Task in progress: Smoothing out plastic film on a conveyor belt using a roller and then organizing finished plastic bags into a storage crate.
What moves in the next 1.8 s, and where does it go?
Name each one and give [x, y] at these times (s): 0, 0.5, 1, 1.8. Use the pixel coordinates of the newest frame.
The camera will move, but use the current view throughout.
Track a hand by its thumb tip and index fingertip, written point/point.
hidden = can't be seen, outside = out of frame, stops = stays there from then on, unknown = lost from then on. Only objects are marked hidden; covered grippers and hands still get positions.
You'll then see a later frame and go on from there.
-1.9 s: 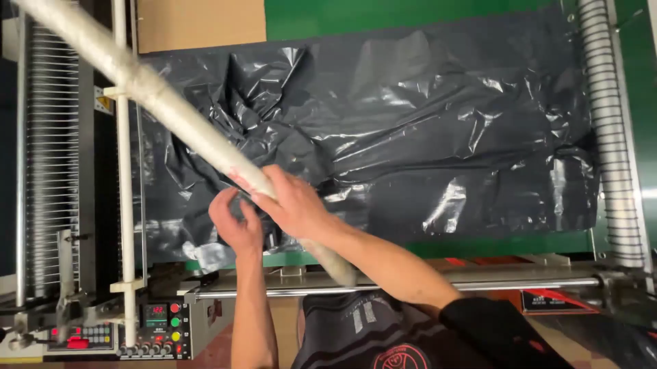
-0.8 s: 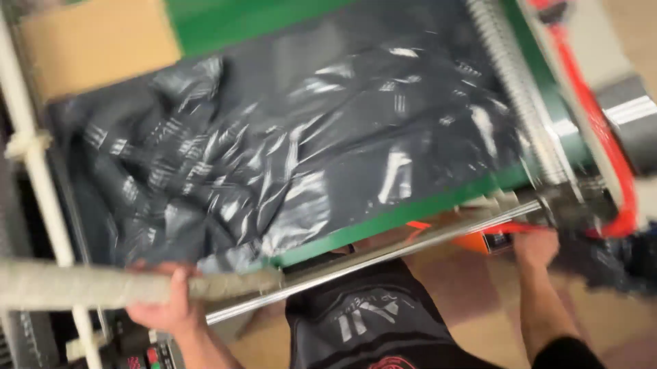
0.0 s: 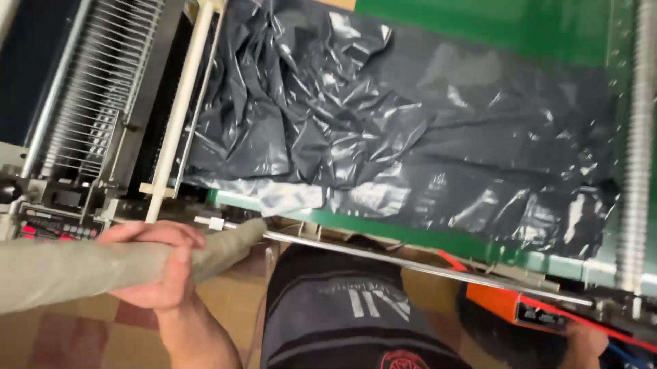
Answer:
long white tape-wrapped roller stick: [72, 270] [134, 241] [445, 62] [485, 46]
large crumpled black plastic sheet: [395, 133] [395, 133] [395, 133] [371, 125]
left hand: [189, 242]/[138, 227] [251, 271]/[214, 215] [484, 230]/[482, 212] [455, 218]/[455, 218]
right hand: [603, 288]/[603, 292] [582, 340]/[594, 342] [453, 276]/[462, 255] [464, 118]/[478, 116]

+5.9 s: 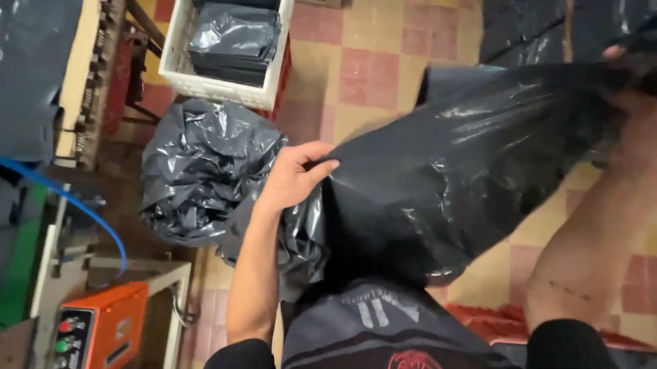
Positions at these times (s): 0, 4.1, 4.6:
black plastic bag: [462, 164] outside outside
right hand: [599, 88]/[614, 54] outside outside

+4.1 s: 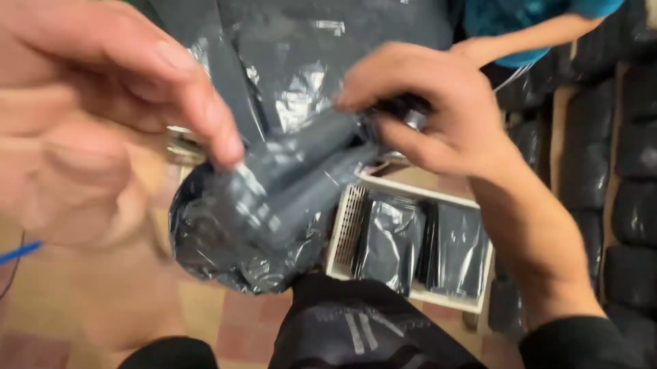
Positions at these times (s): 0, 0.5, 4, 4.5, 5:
large crumpled black plastic sheet: [318, 46] [318, 46] [269, 27] [244, 29] [188, 20]
black plastic bag: [298, 169] [515, 298] hidden hidden [405, 260]
right hand: [368, 110]/[354, 102] outside unknown

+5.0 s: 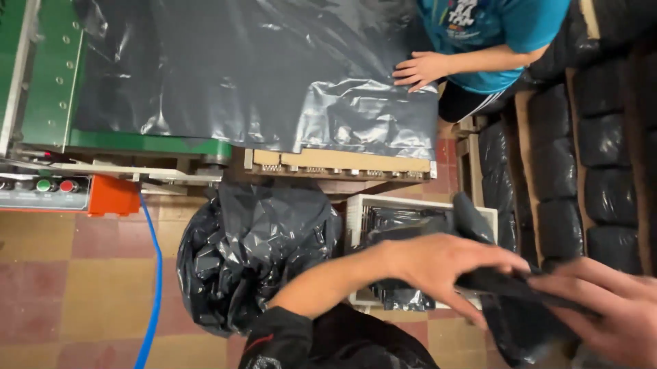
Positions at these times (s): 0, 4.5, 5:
large crumpled black plastic sheet: [257, 72] [290, 91] [394, 67]
black plastic bag: [513, 292] [471, 246] [471, 246]
left hand: [479, 316]/[515, 266] [222, 25]/[191, 6] [422, 216]/[427, 213]
right hand: [555, 302]/[539, 284] [470, 184]/[473, 182] [443, 326]/[443, 326]

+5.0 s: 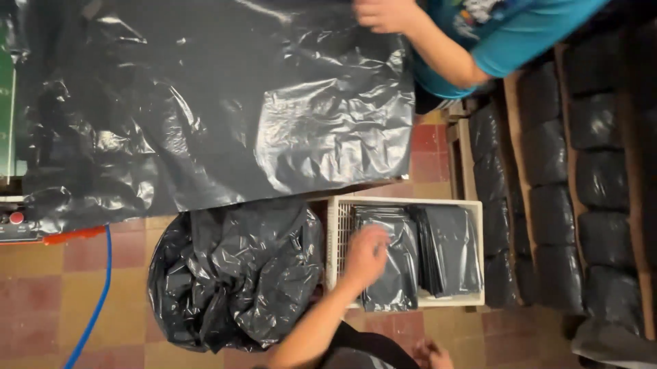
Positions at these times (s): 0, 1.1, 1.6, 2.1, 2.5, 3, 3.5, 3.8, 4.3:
left hand: [379, 243]/[384, 240] outside outside outside outside outside outside outside outside
right hand: [419, 338]/[420, 337] outside outside outside outside outside outside outside [30, 164]/[54, 130]

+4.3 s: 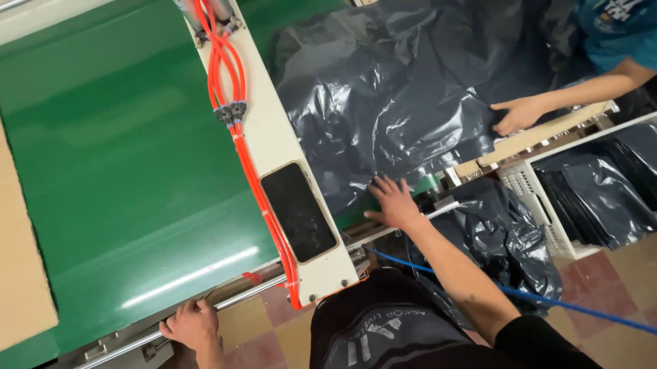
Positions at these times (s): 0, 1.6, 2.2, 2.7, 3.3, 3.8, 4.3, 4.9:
long white tape-wrapped roller stick: hidden hidden [57, 319] outside outside outside outside outside
left hand: [197, 304]/[199, 305] [202, 309]/[201, 313] outside/[185, 351] outside outside outside outside outside

